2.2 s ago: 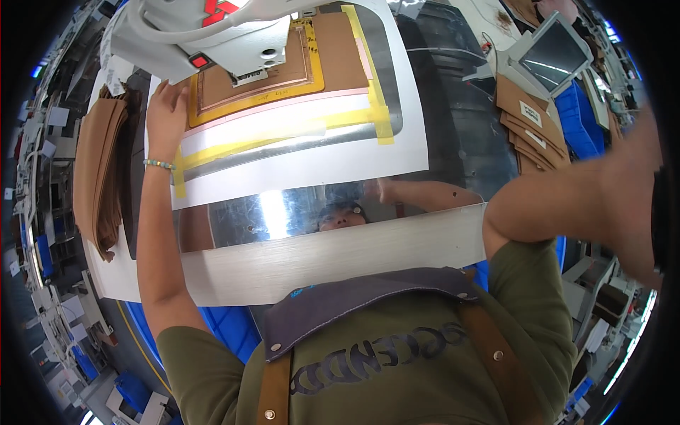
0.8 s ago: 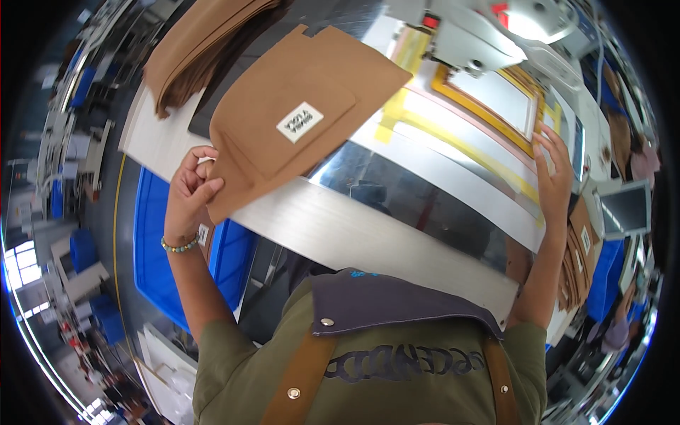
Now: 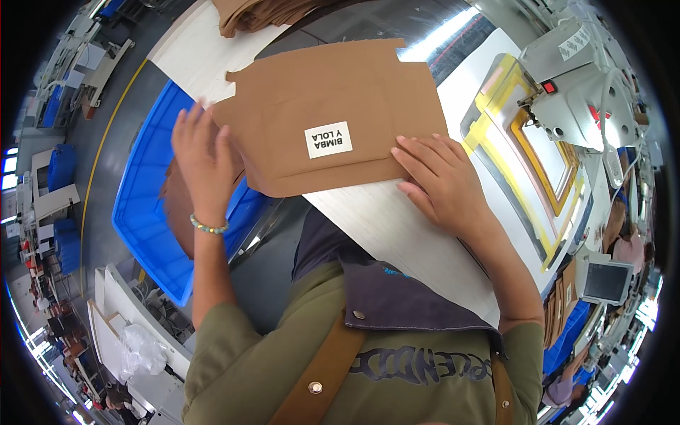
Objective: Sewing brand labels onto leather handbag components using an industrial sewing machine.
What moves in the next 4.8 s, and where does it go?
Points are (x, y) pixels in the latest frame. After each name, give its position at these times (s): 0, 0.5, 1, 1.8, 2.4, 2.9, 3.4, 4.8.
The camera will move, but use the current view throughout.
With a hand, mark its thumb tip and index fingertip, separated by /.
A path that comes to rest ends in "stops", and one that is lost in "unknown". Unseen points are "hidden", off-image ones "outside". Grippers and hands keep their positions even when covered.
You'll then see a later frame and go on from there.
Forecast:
brown bag panel with labelled pocket: (329, 119) (328, 115) (325, 120) (206, 175) (201, 167) (202, 171) (180, 169) hidden
left hand: (215, 129)/(206, 102) (302, 150)/(298, 104) (250, 130)/(225, 124) (190, 198)/(170, 193) (204, 190)/(202, 186) (235, 185)/(218, 157) (213, 167)/(205, 148) (495, 162)/(497, 154)
right hand: (402, 189)/(399, 152) (348, 155)/(349, 99) (368, 137)/(361, 88) (510, 197)/(513, 163) (506, 213)/(506, 186) (500, 213)/(498, 190) (487, 218)/(488, 195) (525, 186)/(528, 168)

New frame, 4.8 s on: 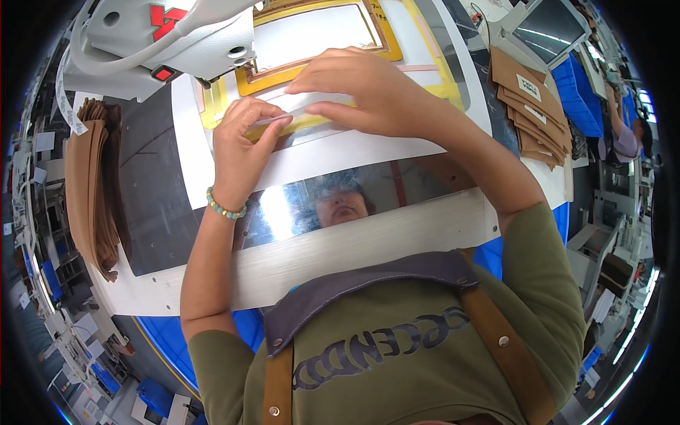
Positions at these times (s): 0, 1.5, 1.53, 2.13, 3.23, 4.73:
left hand: (284, 120)/(277, 113) (267, 134)/(242, 96) (267, 134)/(242, 96) (265, 128)/(245, 92) (264, 121)/(241, 85) (269, 119)/(245, 87)
right hand: (316, 107)/(299, 89) (282, 58)/(278, 58) (282, 54)/(279, 55) (278, 65)/(275, 68) (363, 43)/(361, 44) (330, 14)/(316, 20)

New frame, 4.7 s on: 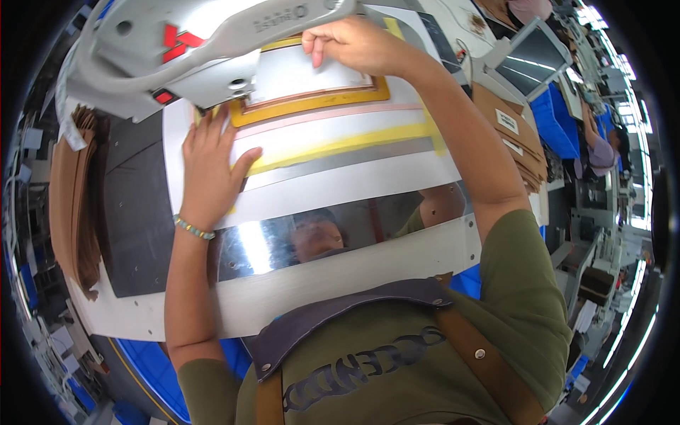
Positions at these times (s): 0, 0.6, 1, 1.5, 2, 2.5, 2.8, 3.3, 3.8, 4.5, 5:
brown leather bag panel: (68, 202) (68, 202) (65, 204) (63, 217) (149, 177) (167, 158) (277, 90) (316, 76) (315, 72) (296, 76) (306, 74)
left hand: (256, 150)/(235, 116) (143, 144)/(126, 131) (79, 187)/(75, 179) (85, 183)/(83, 168) (161, 231)/(156, 212) (128, 237)/(126, 221) (185, 164)/(197, 139) (213, 157)/(218, 127) (214, 162)/(214, 131) (219, 162)/(215, 127) (214, 163)/(207, 131)
right hand: (324, 49)/(310, 54) (335, 70)/(320, 48) (352, 70)/(341, 53) (339, 86)/(319, 74) (253, 165)/(249, 164) (264, 145)/(266, 147) (391, 109)/(392, 112) (413, 119)/(416, 92) (405, 125)/(405, 99) unknown

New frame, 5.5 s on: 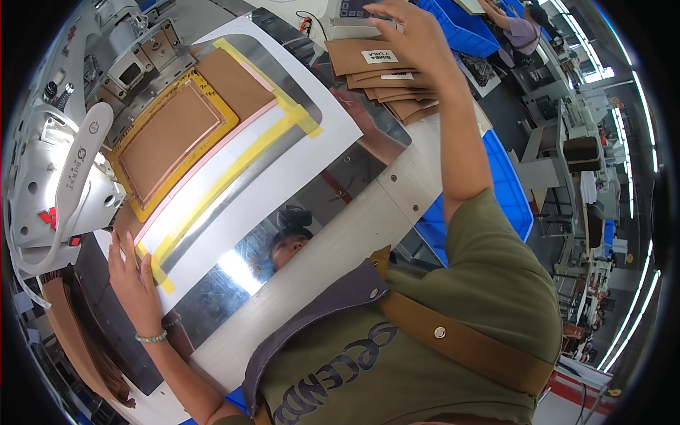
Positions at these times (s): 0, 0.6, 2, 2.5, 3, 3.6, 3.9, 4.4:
brown pocket piece with white brand label: (372, 55) (353, 36) (163, 157) (173, 135) (173, 133) (172, 128) stops
left hand: (142, 255)/(127, 233) (126, 269)/(108, 246) (128, 184)/(128, 166) (131, 184)/(126, 162) (139, 183)/(128, 161) (127, 190)/(121, 156) (129, 189)/(120, 160) (127, 191)/(127, 167)
right hand: (381, 18)/(379, 11) (319, 5)/(319, 6) (164, 148)/(154, 151) (168, 176)/(149, 195) (165, 177)/(146, 196) (160, 179)/(147, 195) (161, 177)/(151, 191) (162, 184)/(154, 194)

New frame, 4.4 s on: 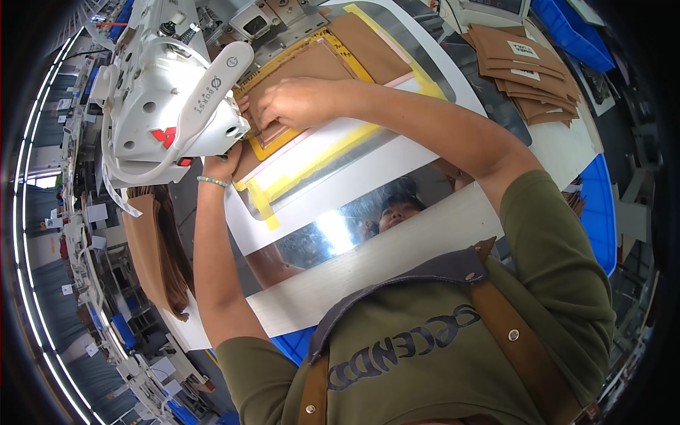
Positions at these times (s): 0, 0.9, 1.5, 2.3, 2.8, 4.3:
brown leather bag panel: (308, 87) (321, 132) (319, 126) (315, 133) (301, 141) (245, 187)
brown pocket piece with white brand label: (302, 79) (319, 137) (320, 127) (319, 130) (306, 138) (248, 181)
left hand: (243, 128)/(247, 106) (238, 177)/(241, 164) (293, 167)/(295, 140) (303, 165)/(292, 134) (301, 163)/(287, 136) (273, 170)/(264, 151)
right hand: (284, 127)/(273, 135) (288, 134)/(276, 140) (381, 101)/(356, 92) (380, 97)/(352, 85) (365, 105)/(341, 95) (314, 329)/(282, 312)

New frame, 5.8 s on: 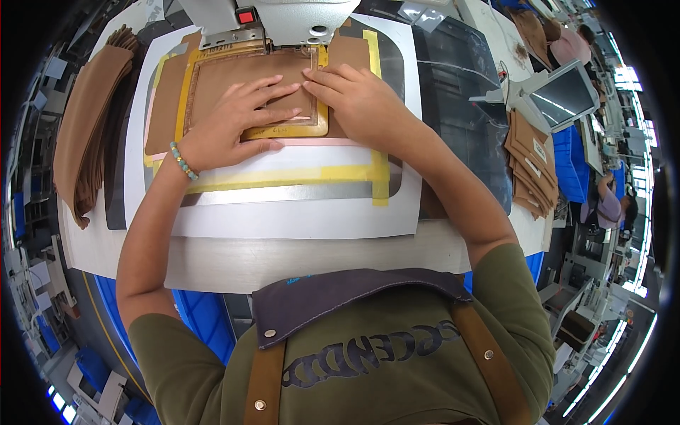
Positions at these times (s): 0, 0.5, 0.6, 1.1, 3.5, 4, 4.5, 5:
brown leather bag panel: (257, 90) (258, 79) (258, 73) (262, 50) (212, 100) (164, 163) (134, 239) (176, 295)
brown pocket piece with white brand label: (253, 93) (253, 79) (252, 73) (249, 55) (216, 105) (161, 173) (136, 249) (185, 301)
left hand: (277, 148)/(296, 115) (278, 129)/(296, 98) (280, 122)/(297, 91) (286, 86)/(297, 68) (135, 166)/(138, 140) (116, 238)/(115, 225) (115, 307)/(101, 302) (184, 335)/(176, 333)
right hand: (331, 102)/(309, 85) (386, 96)/(369, 80) (388, 93)/(373, 79) (387, 95)/(372, 84) (391, 144)/(377, 133) (395, 134)/(382, 126) (404, 126)/(390, 118) (404, 121)/(388, 113)

